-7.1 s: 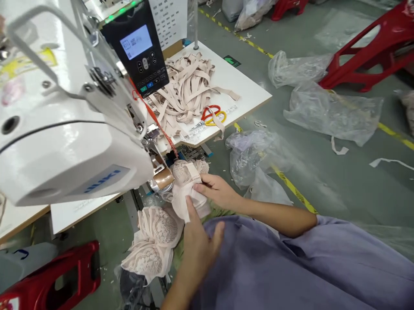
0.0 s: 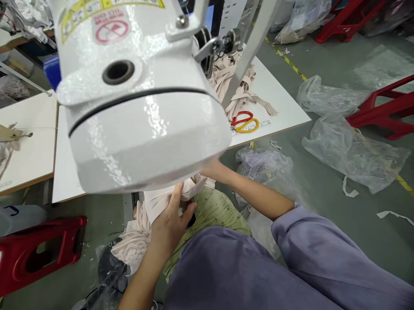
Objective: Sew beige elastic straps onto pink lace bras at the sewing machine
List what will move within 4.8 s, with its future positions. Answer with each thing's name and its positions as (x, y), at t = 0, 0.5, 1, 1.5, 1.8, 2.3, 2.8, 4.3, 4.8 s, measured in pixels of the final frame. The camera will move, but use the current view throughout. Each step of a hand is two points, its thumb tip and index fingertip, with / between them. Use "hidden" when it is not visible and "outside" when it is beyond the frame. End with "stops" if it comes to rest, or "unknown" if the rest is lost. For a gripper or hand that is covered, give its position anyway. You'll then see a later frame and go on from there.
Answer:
pink lace bra: (175, 194) (175, 193) (175, 194) (177, 188) (175, 187) (176, 187) (200, 199) (209, 199) (217, 172)
left hand: (190, 203)/(178, 179) (189, 203)/(178, 179) (185, 203)/(174, 179) (184, 203)/(173, 181) (188, 201)/(177, 179) (191, 201)/(172, 176) (232, 242)/(206, 204) (218, 227)/(198, 204) (172, 194)/(173, 184)

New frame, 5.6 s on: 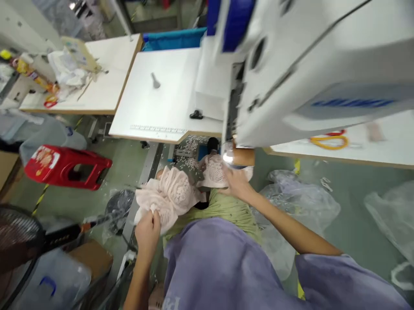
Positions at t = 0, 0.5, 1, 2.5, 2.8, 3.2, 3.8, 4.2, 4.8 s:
pink lace bra: (219, 171) (275, 167) hidden hidden hidden hidden hidden hidden hidden
pink lace bra: (166, 198) (299, 234) (274, 198) (249, 173) (251, 180) (254, 175) (249, 177) (254, 174) (250, 168)
left hand: (159, 214)/(159, 225) (263, 187)/(254, 189) (256, 189)/(244, 194) (231, 162)/(231, 153) (241, 166)/(245, 162) (241, 156)/(245, 154) (237, 157)/(238, 153) (241, 157)/(242, 153) (234, 160)/(235, 156)
right hand: (212, 193)/(215, 172) (309, 227)/(324, 230) unknown

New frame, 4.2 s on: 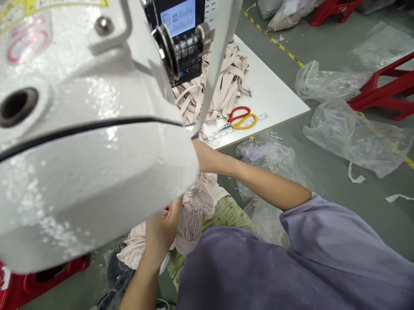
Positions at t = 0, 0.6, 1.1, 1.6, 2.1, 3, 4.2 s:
pink lace bra: (194, 209) (191, 200) (193, 200) (199, 192) (198, 190) (200, 187) (183, 204)
left hand: (178, 195)/(181, 186) (175, 200)/(177, 192) (177, 200)/(178, 190) (201, 201)/(185, 183) (197, 201)/(186, 181) (194, 201)/(183, 183) (163, 198)/(165, 211)

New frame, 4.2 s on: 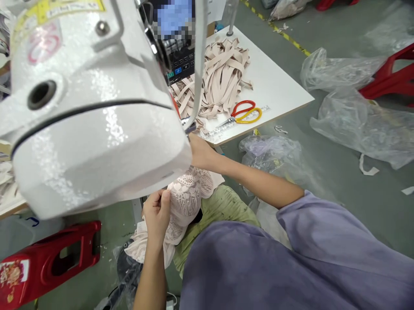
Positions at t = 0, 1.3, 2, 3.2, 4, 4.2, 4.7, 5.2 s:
pink lace bra: (186, 196) (228, 200) (199, 188) (198, 200) (198, 216) (199, 201) (198, 221) (196, 218)
beige elastic strap: hidden (219, 159) (245, 158) (201, 208) (194, 216) (194, 215) (193, 216) (195, 209)
left hand: (167, 191)/(169, 203) (214, 200)/(212, 210) (159, 197)/(157, 197) (199, 215)/(198, 214) (189, 218)/(193, 219) (189, 219)/(193, 219) (189, 210)/(190, 211) (185, 208)/(189, 206)
right hand: (178, 153)/(175, 152) (219, 160)/(223, 162) (247, 148)/(250, 151) (202, 211)/(200, 213) (202, 230)/(200, 232) (200, 228)/(199, 230) (196, 224)/(193, 225) (193, 214)/(189, 215)

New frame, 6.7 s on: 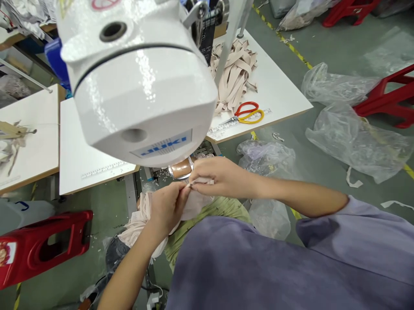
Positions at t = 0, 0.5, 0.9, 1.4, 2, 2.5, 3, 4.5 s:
pink lace bra: (194, 196) (189, 185) (185, 184) (195, 182) (196, 177) (197, 175) (197, 175) (187, 199)
beige elastic strap: (198, 181) (184, 167) (184, 170) hidden hidden hidden hidden (177, 194)
left hand: (185, 186)/(184, 189) (167, 182)/(179, 172) (163, 180)/(179, 171) (176, 180)/(180, 168) (175, 178)/(180, 170) (176, 177)/(181, 168) (176, 178)/(180, 170) (170, 194)/(174, 195)
right hand: (192, 182)/(191, 185) (187, 166)/(195, 170) (189, 169)/(181, 166) (194, 165)/(184, 156) (189, 157)/(176, 152) (190, 157)/(178, 155) (192, 155)/(182, 150) (176, 204)/(176, 204)

